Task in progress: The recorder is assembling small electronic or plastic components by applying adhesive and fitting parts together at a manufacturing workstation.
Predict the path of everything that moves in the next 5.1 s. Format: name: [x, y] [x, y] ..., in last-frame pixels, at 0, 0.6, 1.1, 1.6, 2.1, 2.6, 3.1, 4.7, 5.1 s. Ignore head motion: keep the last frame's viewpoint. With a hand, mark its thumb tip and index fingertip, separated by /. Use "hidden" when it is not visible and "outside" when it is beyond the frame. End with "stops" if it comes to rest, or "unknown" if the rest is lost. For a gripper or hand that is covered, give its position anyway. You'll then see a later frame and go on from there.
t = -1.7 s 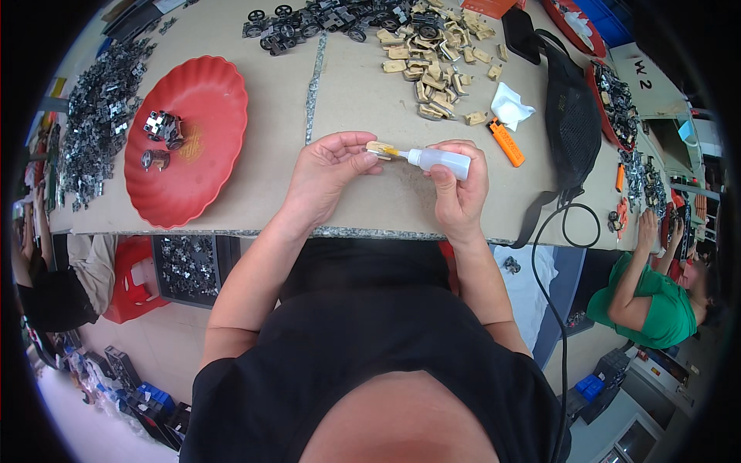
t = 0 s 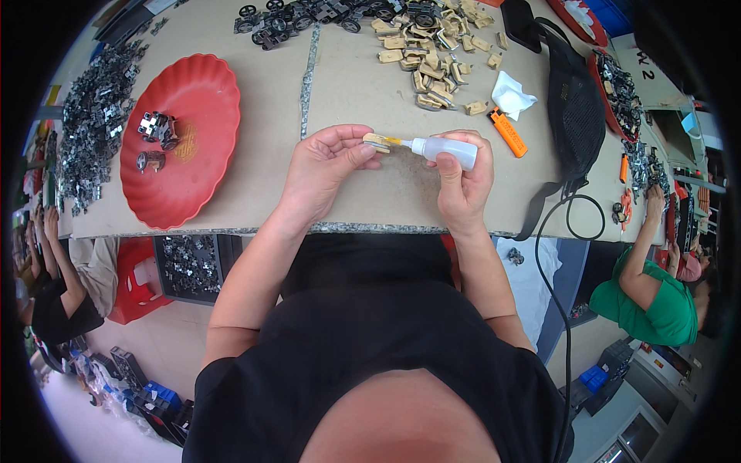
white glue bottle: [447, 150] [444, 151] [449, 152] [486, 124] [478, 131] stops
tan miniature seat part: [376, 142] [376, 143] [374, 140] [376, 138] [411, 142] [437, 156] [444, 151] [408, 159] [403, 158]
bunch of dark wheeled model chassis: [271, 24] [271, 24] [271, 24] [271, 24] [271, 24] [271, 24] [296, 31] [346, 63] [346, 63]
left hand: [367, 146]/[372, 131] [369, 147]/[373, 131] [367, 147]/[370, 131] [369, 145]/[371, 130] [398, 145]/[408, 131] [422, 147]/[433, 131] [288, 15]/[283, 12] [382, 190]/[377, 156] [381, 179]/[378, 152]
right hand: [439, 152]/[447, 139] [436, 151]/[445, 139] [441, 152]/[450, 140] [473, 132]/[495, 118] [485, 150]/[489, 130] [466, 157]/[422, 138] [475, 154]/[431, 137] [422, 164]/[409, 145] [416, 163]/[406, 141]

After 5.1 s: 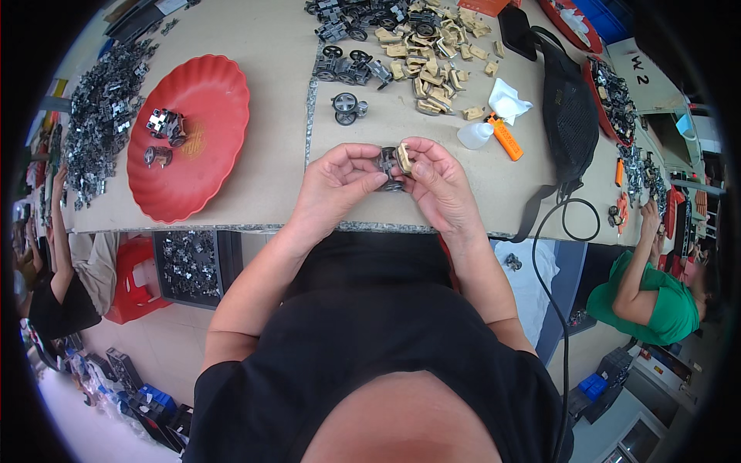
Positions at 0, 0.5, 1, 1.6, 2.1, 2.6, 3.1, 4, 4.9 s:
tan miniature seat part: [403, 159] [394, 167] [391, 166] [383, 162] [380, 163] [376, 167] [382, 166] [391, 162] [392, 166]
dark metal wheeled model chassis: [391, 168] [385, 168] [383, 170] [377, 166] [371, 164] [367, 167] [374, 168] [383, 164] [382, 168]
left hand: [382, 178]/[379, 153] [377, 179]/[374, 150] [378, 181]/[373, 152] [373, 176]/[368, 150] [364, 177]/[360, 153] [358, 177]/[356, 152] [365, 179]/[362, 154] [371, 176]/[371, 148] [369, 178]/[369, 150]
right hand: [415, 164]/[406, 143] [405, 178]/[401, 151] [402, 173]/[397, 153] [399, 168]/[390, 159] [393, 170]/[384, 163] [385, 178]/[379, 155] [393, 177]/[385, 154] [403, 171]/[392, 148] [400, 179]/[395, 148]

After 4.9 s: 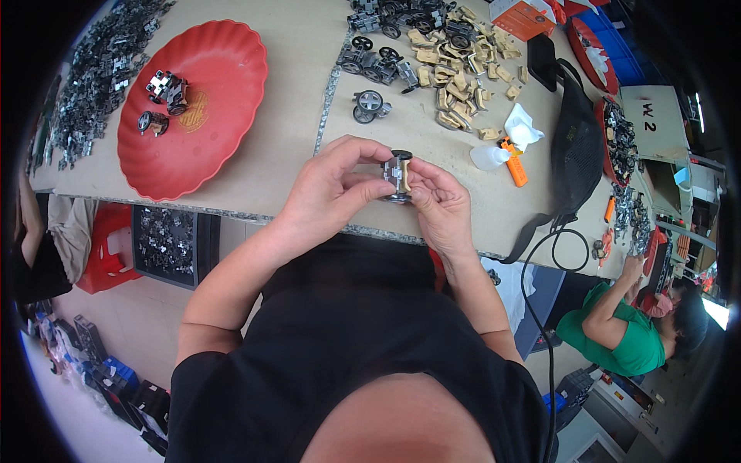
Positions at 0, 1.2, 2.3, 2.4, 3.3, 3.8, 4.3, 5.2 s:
tan miniature seat part: [405, 176] [393, 178] [398, 174] [397, 174] [390, 174] [383, 170] [376, 188] [378, 190]
dark metal wheeled model chassis: [395, 176] [383, 176] [386, 173] [386, 173] [380, 173] [374, 175] [373, 196] [376, 196]
left hand: [382, 185]/[387, 155] [374, 188]/[379, 157] [378, 185]/[381, 154] [377, 185]/[381, 154] [373, 184]/[375, 154] [368, 188]/[363, 161] [358, 202]/[368, 179] [359, 199]/[367, 185]
right hand: [410, 189]/[409, 157] [399, 191]/[395, 159] [409, 183]/[399, 156] [408, 184]/[400, 155] [399, 189]/[396, 164] [376, 203]/[377, 173] [380, 214]/[385, 188] [381, 209]/[383, 182]

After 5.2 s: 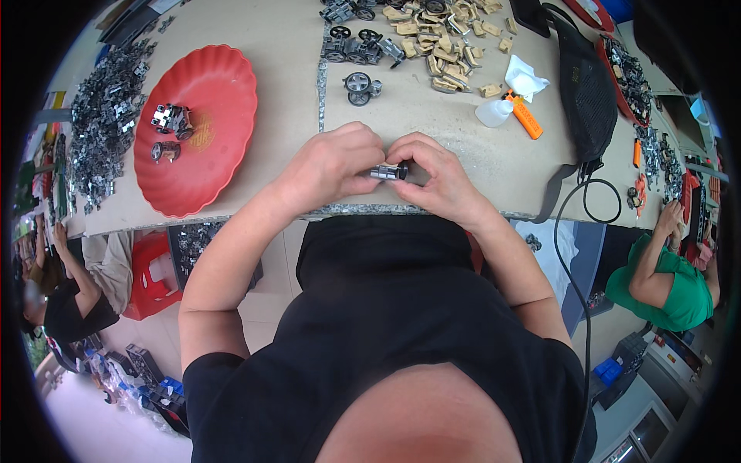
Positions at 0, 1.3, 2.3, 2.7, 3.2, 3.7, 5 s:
tan miniature seat part: [388, 166] [393, 153] [393, 160] [395, 152] [398, 150] [393, 158] [384, 165]
dark metal wheeled model chassis: [387, 172] [390, 141] [391, 150] [391, 141] [391, 140] [392, 142] [383, 173]
left hand: [371, 178]/[375, 163] [386, 164]/[386, 130] [391, 163]/[387, 141] [386, 160]/[383, 131] [393, 155]/[388, 135] [394, 154]/[390, 140] [373, 189]/[376, 161]
right hand: [395, 184]/[391, 157] [400, 159]/[398, 133] [399, 165]/[399, 139] [400, 156]/[400, 134] [402, 152]/[405, 123] [398, 153]/[398, 128] [393, 193]/[393, 160]

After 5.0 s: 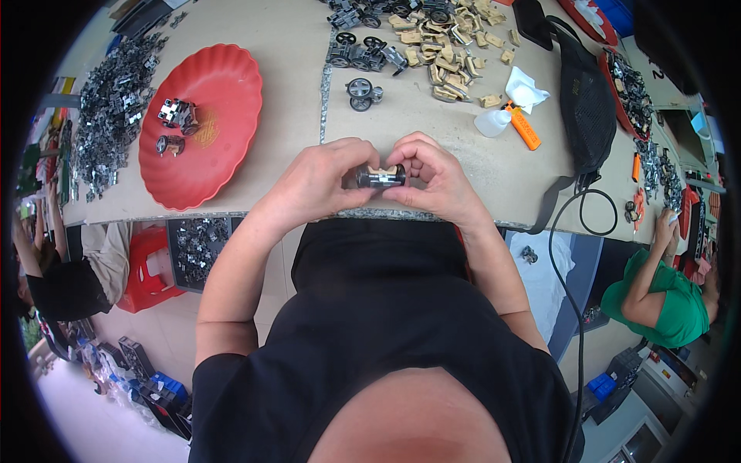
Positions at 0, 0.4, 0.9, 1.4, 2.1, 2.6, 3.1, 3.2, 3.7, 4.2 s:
white glue bottle: [492, 122] [492, 122] [492, 122] [491, 118] [477, 139] [462, 151] [459, 151] stops
tan miniature seat part: [382, 170] [383, 177] [283, 162] [183, 158] stops
tan miniature seat part: hidden hidden hidden [439, 100] [400, 143] stops
dark metal wheeled model chassis: [381, 178] [381, 183] [286, 167] [190, 160] stops
left hand: [370, 193]/[374, 166] [368, 196]/[374, 173] [248, 112]/[235, 86] [430, 107]/[438, 87] [398, 150]/[402, 130] stops
right hand: [389, 198]/[391, 166] [390, 201]/[386, 176] [515, 153]/[528, 145] [486, 128]/[500, 112] [484, 139]/[478, 123] [458, 153]/[464, 139] [456, 154]/[463, 140] [454, 154]/[462, 140] [450, 155]/[459, 142] [447, 159]/[460, 143]

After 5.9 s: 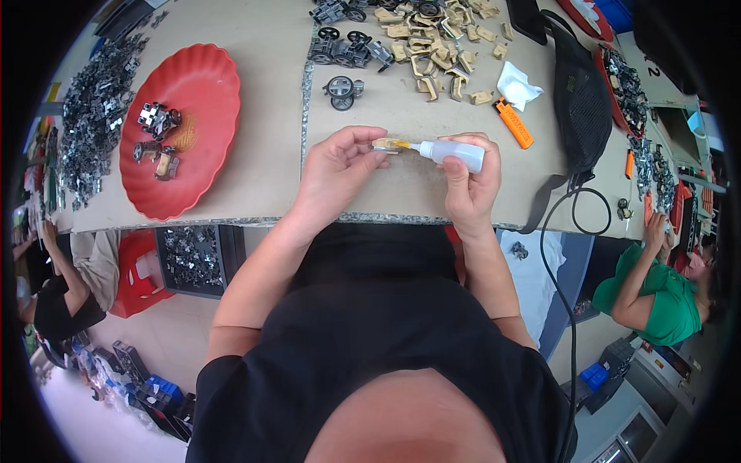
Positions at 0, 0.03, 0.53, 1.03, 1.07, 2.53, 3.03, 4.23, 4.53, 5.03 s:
white glue bottle: [454, 154] [454, 154] [452, 147] hidden hidden [485, 122] stops
tan miniature seat part: [386, 145] [386, 145] [389, 140] [385, 139] [384, 139] [419, 164] [424, 166] [427, 157] [415, 158] [407, 156]
dark metal wheeled model chassis: [343, 91] [343, 91] [343, 91] [343, 91] [343, 91] [343, 91] [343, 91] [343, 147] [352, 149] [358, 156]
left hand: [384, 153]/[387, 133] [383, 155]/[386, 134] [386, 151]/[389, 131] [381, 147]/[383, 130] [381, 147]/[383, 130] [402, 167]/[415, 148] [405, 167]/[411, 140] [325, 167]/[345, 124] [358, 171]/[364, 119] [357, 175]/[363, 144]

